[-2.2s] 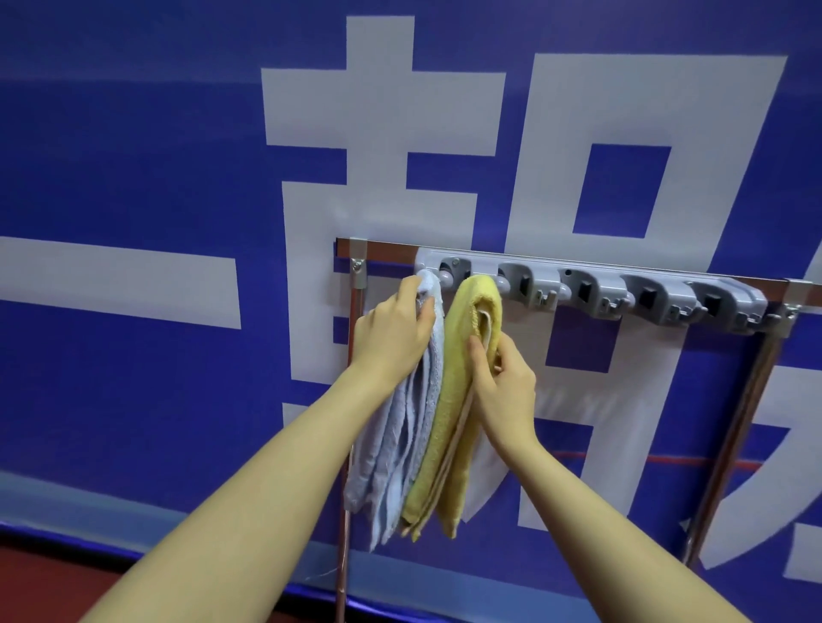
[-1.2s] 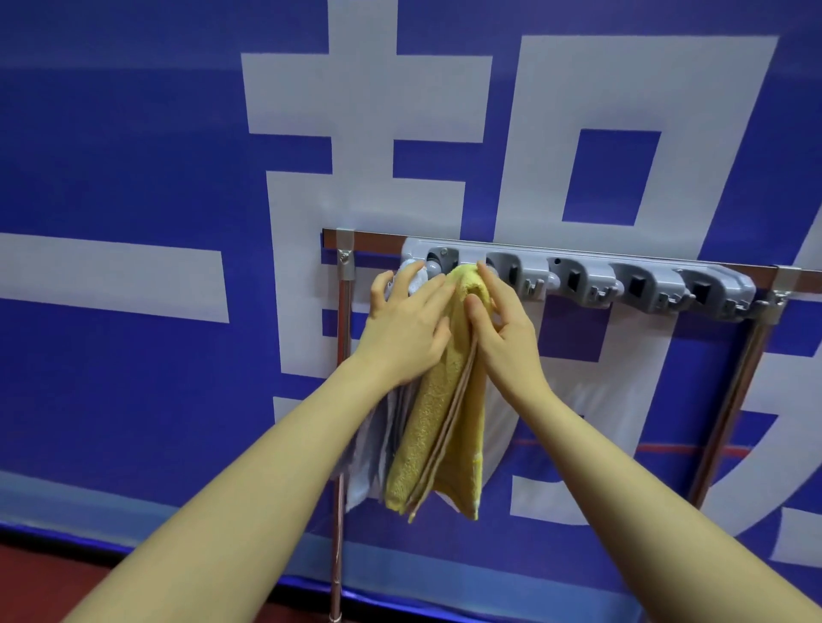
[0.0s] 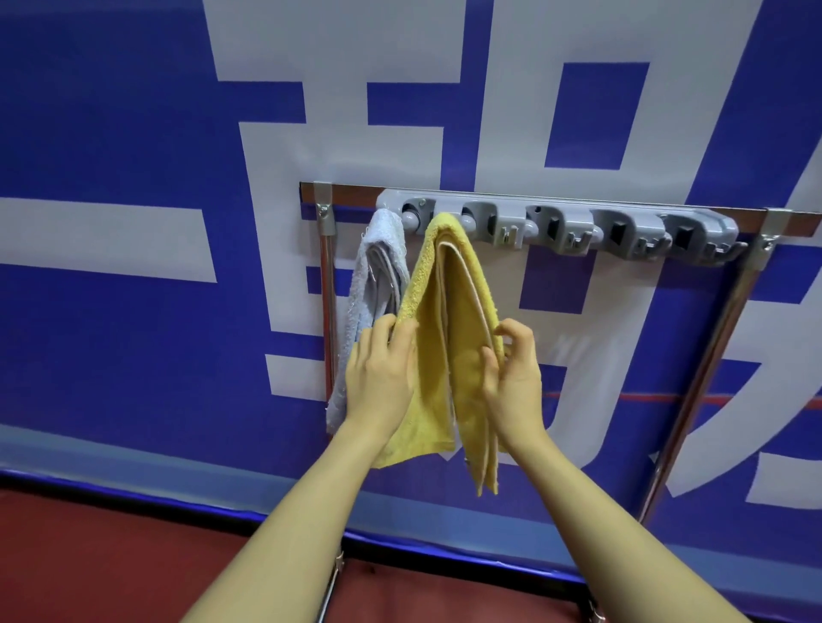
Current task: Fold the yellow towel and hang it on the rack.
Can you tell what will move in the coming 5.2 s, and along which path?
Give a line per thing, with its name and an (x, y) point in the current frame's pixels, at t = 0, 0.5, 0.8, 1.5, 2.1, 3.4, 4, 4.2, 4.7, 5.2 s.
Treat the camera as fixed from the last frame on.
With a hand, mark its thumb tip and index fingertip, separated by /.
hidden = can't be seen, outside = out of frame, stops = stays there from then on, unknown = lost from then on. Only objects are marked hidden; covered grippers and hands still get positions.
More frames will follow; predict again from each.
yellow towel: (443, 353) (427, 340) (430, 341) (442, 358) (447, 334) (437, 339) (437, 330) (440, 330) (447, 327) (444, 322)
left hand: (404, 349)/(410, 323) (400, 327)/(399, 302) (404, 335)/(402, 308) (430, 340)/(423, 325) (382, 337)/(373, 300) (395, 393)/(377, 400) (384, 424)/(368, 436) (387, 431)/(373, 432) (391, 452)/(397, 427) (394, 420)/(390, 417)
right hand: (488, 348)/(489, 327) (432, 330)/(444, 332) (444, 326)/(444, 333) (433, 320)/(430, 324) (464, 355)/(458, 355) (429, 416)/(429, 422) (412, 436)/(409, 445) (419, 445)/(421, 455) (410, 457)/(404, 456) (437, 419)/(477, 391)

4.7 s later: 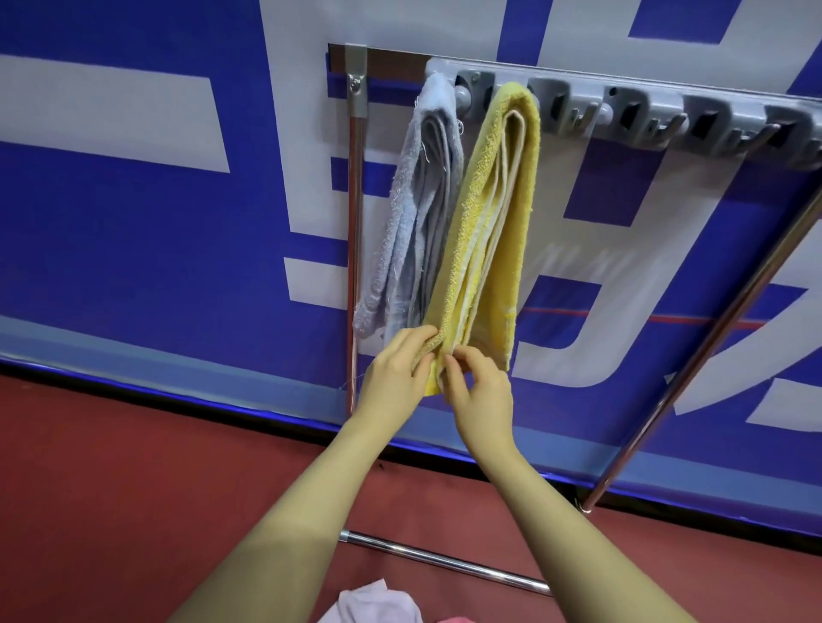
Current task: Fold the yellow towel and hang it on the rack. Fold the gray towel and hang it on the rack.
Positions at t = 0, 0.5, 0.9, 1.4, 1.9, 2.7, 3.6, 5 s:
yellow towel: hidden (532, 214) (519, 208) (557, 211) (553, 257) hidden hidden hidden
left hand: (428, 353)/(435, 329) (430, 322)/(425, 320) (413, 318)/(411, 316) (448, 335)/(445, 330) (445, 377)/(444, 336) (477, 579)/(474, 566) outside/(492, 612) (630, 445)/(641, 443)
right hand: (448, 357)/(441, 357) (476, 323)/(519, 298) (485, 289)/(487, 288) (478, 324)/(473, 315) (473, 363)/(471, 336) (520, 574)/(510, 554) outside (650, 501)/(658, 469)

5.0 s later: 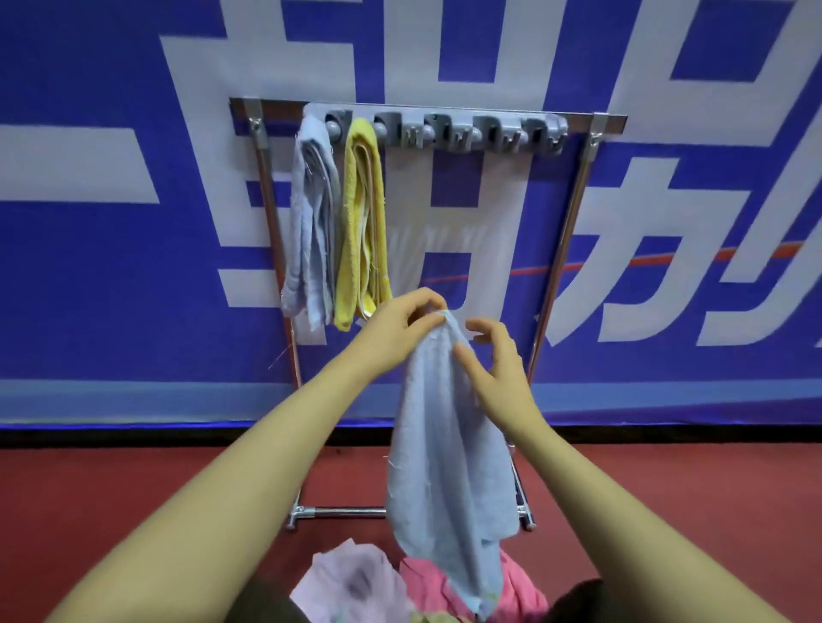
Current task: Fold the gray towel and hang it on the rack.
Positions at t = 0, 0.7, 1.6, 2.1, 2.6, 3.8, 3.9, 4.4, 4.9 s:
gray-blue towel with stripes: (450, 462) (409, 388) (400, 385) (462, 413) (414, 390) (411, 395) (413, 399) (417, 431) (453, 409)
left hand: (440, 314)/(447, 312) (390, 232)/(398, 233) (418, 290)/(410, 267) (447, 253)/(455, 266) (387, 279)/(387, 297) (391, 265)/(396, 279) (392, 274)/(398, 286) (446, 285)/(444, 293) (446, 237)/(451, 249)
right hand: (456, 343)/(461, 327) (436, 298)/(442, 320) (470, 256)/(461, 260) (474, 289)/(471, 293) (492, 291)/(491, 304) (498, 288)/(497, 294) (495, 274)/(492, 279) (459, 258)/(454, 261) (472, 283)/(473, 266)

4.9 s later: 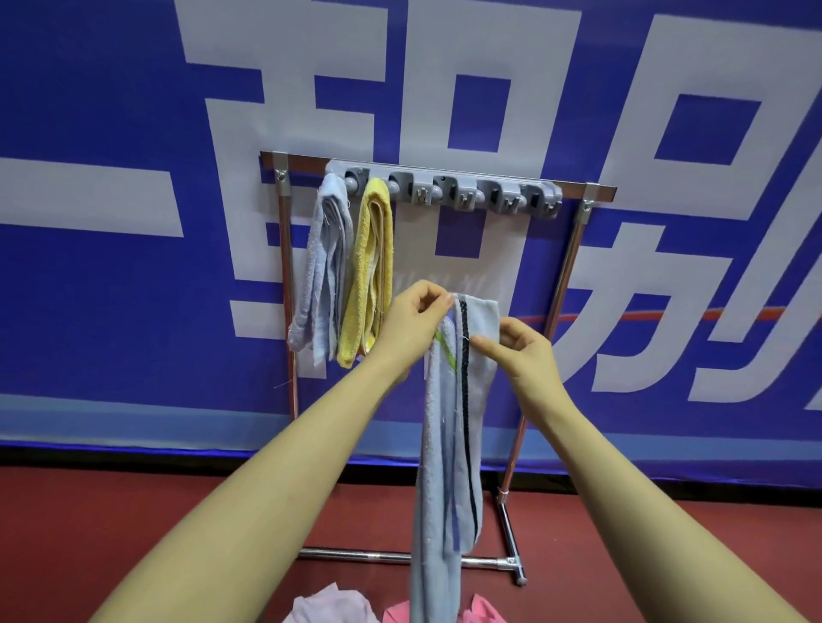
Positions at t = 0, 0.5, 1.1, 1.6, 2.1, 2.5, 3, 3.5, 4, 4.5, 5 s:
gray-blue towel with stripes: (447, 456) (420, 444) (443, 467) (452, 450) (423, 472) (419, 470) (412, 469) (411, 474) (425, 483) stops
left hand: (448, 294)/(452, 305) (429, 304)/(429, 317) (443, 304)/(447, 305) (427, 263)/(431, 265) (441, 316)/(440, 302) (446, 309)/(447, 315) (407, 302)/(410, 291) (438, 313)/(441, 316) (394, 325)/(412, 314) (434, 322)/(437, 314) (448, 343)/(450, 325)
right hand: (470, 337)/(471, 321) (477, 316)/(479, 323) (468, 317)/(466, 322) (471, 334)/(470, 331) (473, 330)/(473, 334) (462, 329)/(462, 329) (474, 345)/(477, 352) (462, 329)/(462, 328) (483, 325)/(480, 329) (455, 328)/(451, 330) (457, 330)/(452, 329)

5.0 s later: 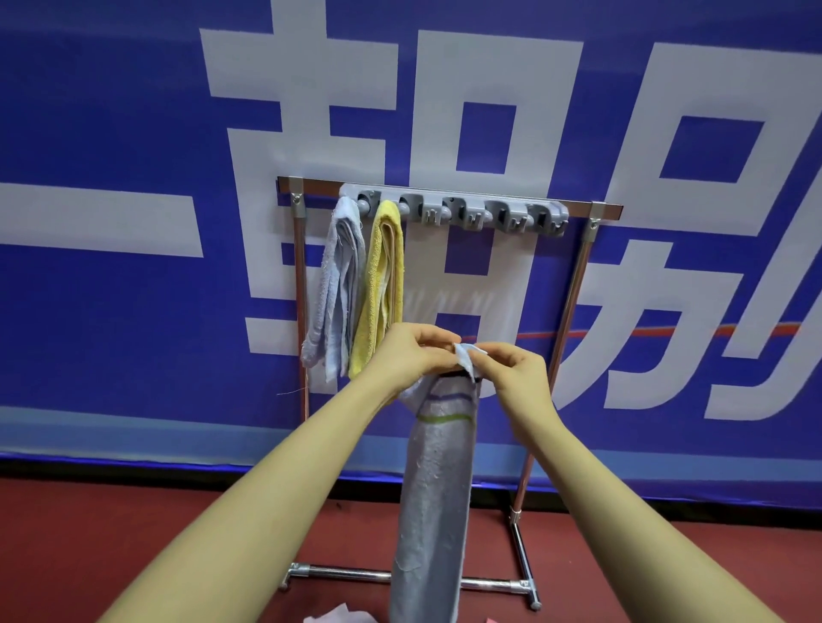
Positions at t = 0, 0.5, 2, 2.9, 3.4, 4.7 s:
gray-blue towel with stripes: (437, 495) (443, 497) (462, 486) (451, 501) (475, 502) (452, 476)
left hand: (458, 361)/(460, 343) (463, 350)/(459, 330) (422, 340)/(419, 345) (431, 365)/(448, 367) (459, 363)/(462, 359) (460, 352)/(440, 327)
right hand: (467, 347)/(462, 347) (470, 353)/(460, 341) (512, 329)/(509, 323) (515, 345)/(514, 346) (513, 347)/(514, 345) (494, 317)/(495, 309)

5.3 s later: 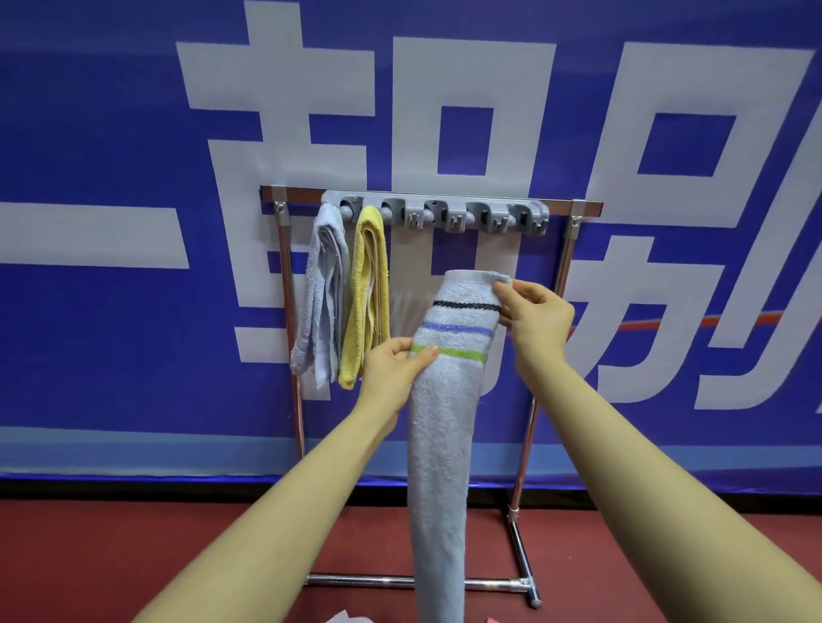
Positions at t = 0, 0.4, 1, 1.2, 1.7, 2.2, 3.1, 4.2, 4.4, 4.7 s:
gray-blue towel with stripes: (442, 450) (412, 437) (427, 410) (432, 410) (452, 428) (461, 394) (436, 394) (463, 393) (458, 414) (455, 422)
left hand: (439, 353)/(435, 347) (437, 299)/(430, 297) (394, 271)/(387, 273) (395, 276)/(398, 283) (438, 368)/(447, 385) (455, 320)/(453, 320) (414, 283)/(410, 291) (451, 294)/(447, 296) (448, 297)/(442, 299) (458, 310)/(445, 299)
right hand: (498, 283)/(501, 284) (504, 292)/(482, 308) (444, 360)/(438, 363) (454, 346)/(446, 346) (481, 323)/(473, 325) (510, 295)/(503, 287) (462, 352)/(456, 352) (489, 323)/(494, 308) (486, 322)/(509, 309) (487, 324)/(493, 305)

